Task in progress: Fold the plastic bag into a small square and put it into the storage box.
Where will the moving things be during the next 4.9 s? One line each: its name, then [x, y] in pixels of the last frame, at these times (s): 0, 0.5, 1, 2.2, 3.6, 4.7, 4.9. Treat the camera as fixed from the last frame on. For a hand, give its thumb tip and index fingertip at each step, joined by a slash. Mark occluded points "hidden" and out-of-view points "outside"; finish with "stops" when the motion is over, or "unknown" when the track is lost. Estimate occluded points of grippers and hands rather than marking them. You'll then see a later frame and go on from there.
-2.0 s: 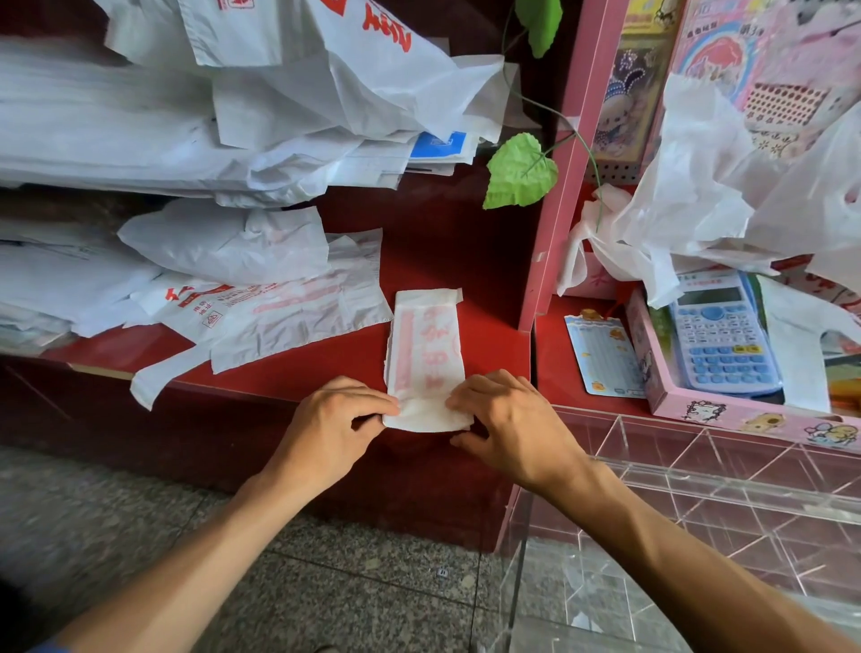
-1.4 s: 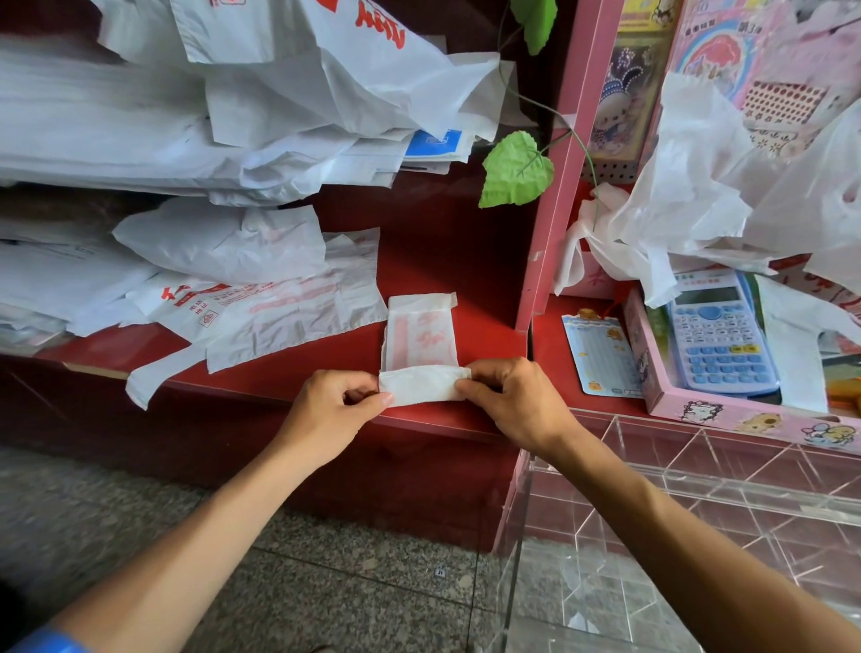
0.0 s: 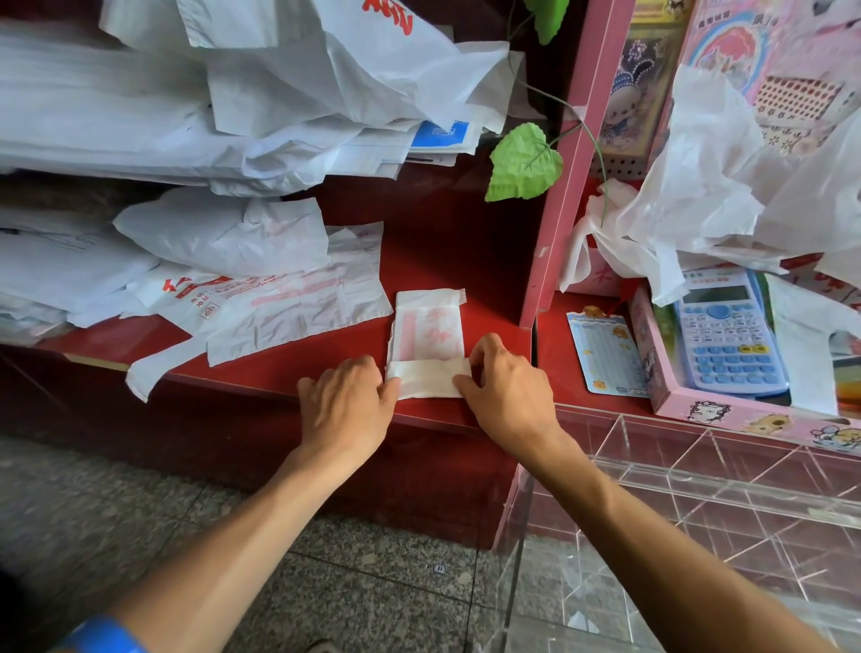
folded white plastic bag: [428, 346] [425, 346] [424, 357] [439, 364] [444, 375] stops
left hand: [392, 369]/[375, 392] [411, 405]/[427, 374] [396, 418]/[410, 376] [405, 389]/[397, 380] [415, 405]/[417, 396] [405, 442]/[424, 373] [433, 433]/[423, 352]
right hand: [458, 373]/[476, 366] [449, 384]/[429, 371] [440, 426]/[446, 376] [483, 380]/[475, 381] [468, 411]/[460, 395] [461, 412]/[468, 397] [459, 406]/[460, 381]

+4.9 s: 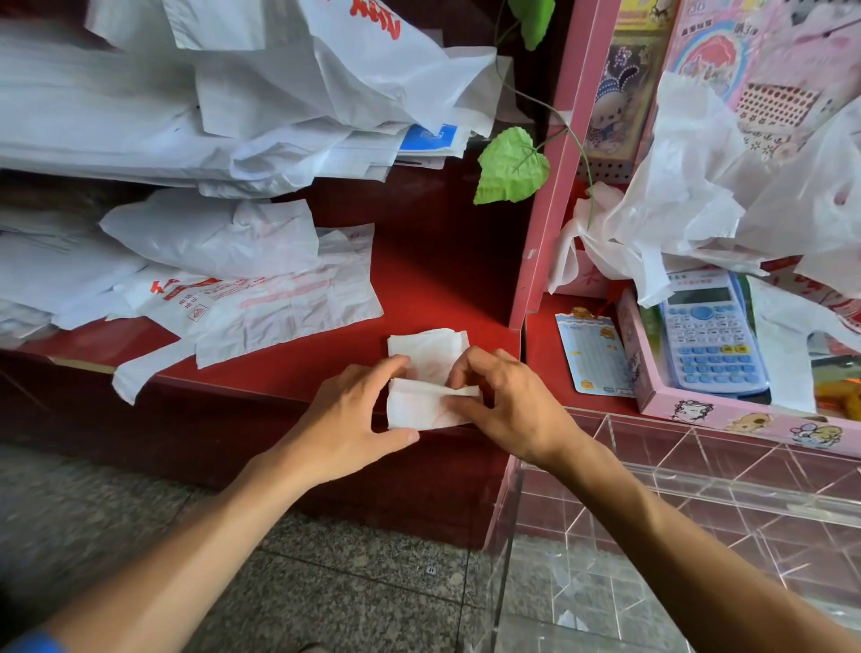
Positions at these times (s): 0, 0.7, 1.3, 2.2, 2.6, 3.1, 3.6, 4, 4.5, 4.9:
folded white plastic bag: [430, 381] [441, 366] [433, 368] [437, 362] [428, 357] [427, 361] stops
left hand: [422, 433]/[413, 353] [421, 412]/[404, 334] [422, 424]/[417, 351] [417, 401]/[411, 398] [407, 383]/[397, 401] [405, 371]/[383, 343] [419, 380]/[398, 355] [405, 370]/[400, 358] [407, 388]/[408, 350] [391, 405]/[411, 382]
right hand: [448, 407]/[449, 382] [444, 430]/[444, 339] [443, 431]/[429, 352] [453, 394]/[475, 410] [451, 367]/[486, 397] [455, 371]/[474, 393] [459, 372]/[481, 393] [461, 368]/[472, 393] [463, 378]/[465, 361] [469, 389]/[463, 382]

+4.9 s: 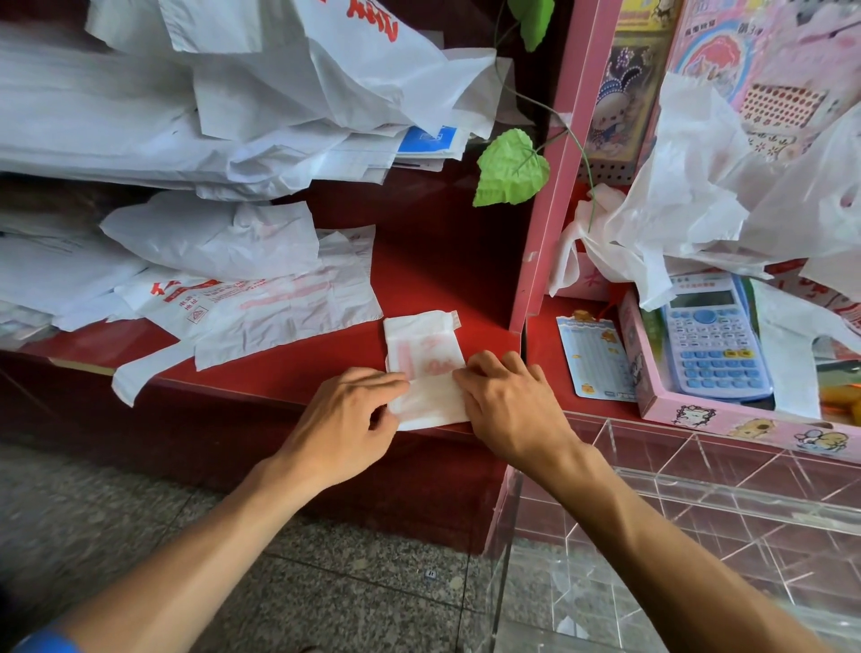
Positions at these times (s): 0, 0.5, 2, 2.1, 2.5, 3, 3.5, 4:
folded white plastic bag: [426, 370] [428, 373] [428, 378] [429, 378] [428, 383] [429, 409] [506, 412] [602, 368]
left hand: [389, 409]/[410, 385] [392, 399]/[388, 406] [397, 381]/[389, 355] [399, 380]/[393, 359] [404, 387]/[410, 370] [419, 451]/[431, 372] [513, 438]/[482, 438] [549, 424]/[554, 387]
right hand: [468, 392]/[462, 385] [453, 392]/[481, 410] [460, 379]/[471, 366] [460, 376]/[473, 365] [466, 387]/[445, 370] [445, 446]/[445, 395] [550, 390]/[549, 397] [654, 350]/[642, 339]

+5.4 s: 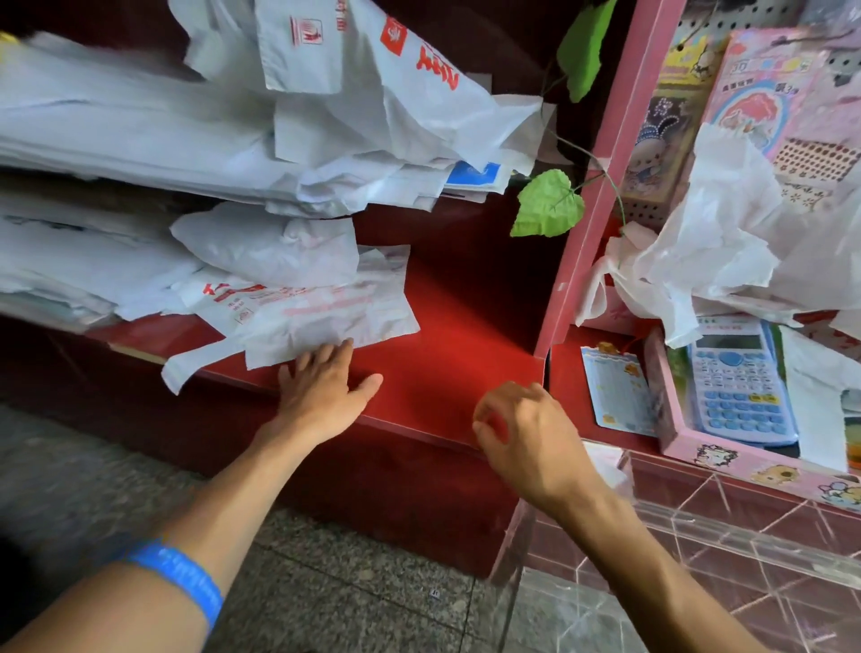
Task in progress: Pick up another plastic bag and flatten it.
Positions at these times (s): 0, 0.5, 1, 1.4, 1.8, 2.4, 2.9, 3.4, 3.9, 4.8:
flat white plastic bag with red logo: [330, 316] [390, 359] [417, 387] [414, 388] [414, 388] [426, 408] [424, 415] [432, 418] [434, 410] [458, 363]
crumpled white plastic bag: [269, 246] [269, 246] [294, 269] [305, 269] [295, 259] [303, 261] stops
white plastic bag with red print: [234, 304] [234, 304] [263, 316] [274, 304] [279, 296] [274, 316] stops
left hand: [379, 371]/[347, 338] [438, 427]/[436, 423] [329, 341]/[313, 289] [327, 322]/[305, 301] [312, 312]/[297, 293] [386, 400]/[402, 366] [405, 361]/[401, 336] [497, 399]/[488, 329] [495, 340]/[473, 321] [422, 361]/[426, 346]
right hand: [480, 424]/[481, 429] [446, 441]/[442, 367] [460, 448]/[462, 427] [453, 490]/[440, 411] [445, 493]/[437, 410] [500, 458]/[440, 426] [494, 464]/[442, 422] [499, 466]/[446, 430] [488, 463]/[447, 426] [496, 407]/[437, 410]

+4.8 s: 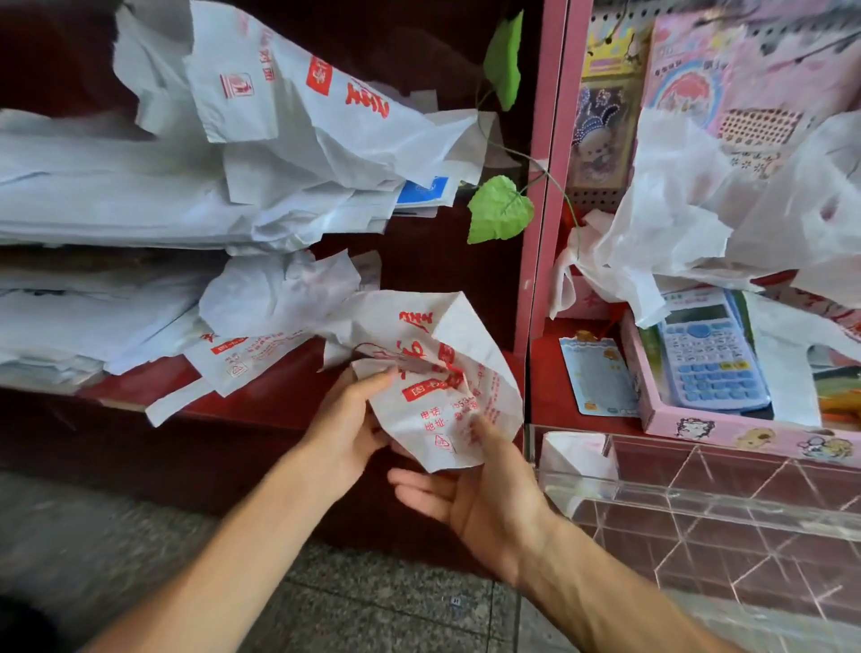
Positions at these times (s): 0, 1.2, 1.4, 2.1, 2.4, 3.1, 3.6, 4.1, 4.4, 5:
flat white plastic bag with red logo: [433, 373] [389, 427] [378, 429] [366, 420] [366, 417] [371, 423] [406, 453] [402, 445] [400, 437] [402, 444]
left hand: [397, 376]/[402, 360] [319, 407]/[318, 354] [373, 389]/[362, 343] [408, 437]/[399, 441] [389, 422]/[393, 425] [411, 424]/[411, 420] [364, 395]/[355, 378] [323, 404]/[317, 373] [317, 388]/[322, 332] [374, 408]/[370, 389]
right hand: [472, 411]/[416, 422] [453, 445]/[453, 441] [432, 466]/[421, 454] [434, 390]/[440, 356] [446, 369]/[437, 378] [464, 379]/[464, 332] [446, 429]/[442, 409] [447, 452]/[435, 425] [449, 449]/[436, 427] [448, 425]/[444, 414]

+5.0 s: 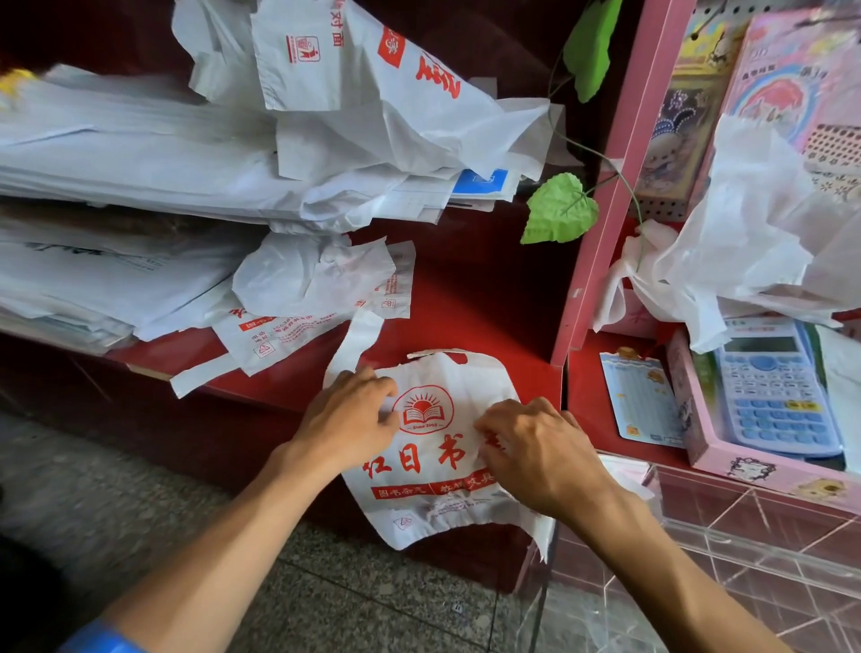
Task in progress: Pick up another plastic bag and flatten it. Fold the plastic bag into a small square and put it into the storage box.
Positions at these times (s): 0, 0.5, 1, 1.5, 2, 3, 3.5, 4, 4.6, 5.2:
flat white plastic bag with red logo: [428, 447] [447, 435] [438, 422] [418, 389] [423, 378] [431, 377] [434, 383] [432, 381] stops
left hand: [401, 405]/[398, 385] [415, 409]/[409, 376] [426, 376]/[411, 355] [446, 473]/[424, 390] [330, 423]/[362, 403] [351, 386]/[318, 408] [352, 388]/[332, 406] [342, 391]/[326, 386] [424, 409]/[439, 380] [424, 430]/[399, 362]
right hand: [480, 433]/[475, 420] [473, 361]/[489, 342] [459, 426]/[467, 417] [435, 453]/[454, 421] [494, 466]/[467, 408] [513, 395]/[532, 422] [508, 396]/[537, 425] [513, 393]/[536, 408] [503, 388]/[530, 399] [453, 418]/[484, 368]

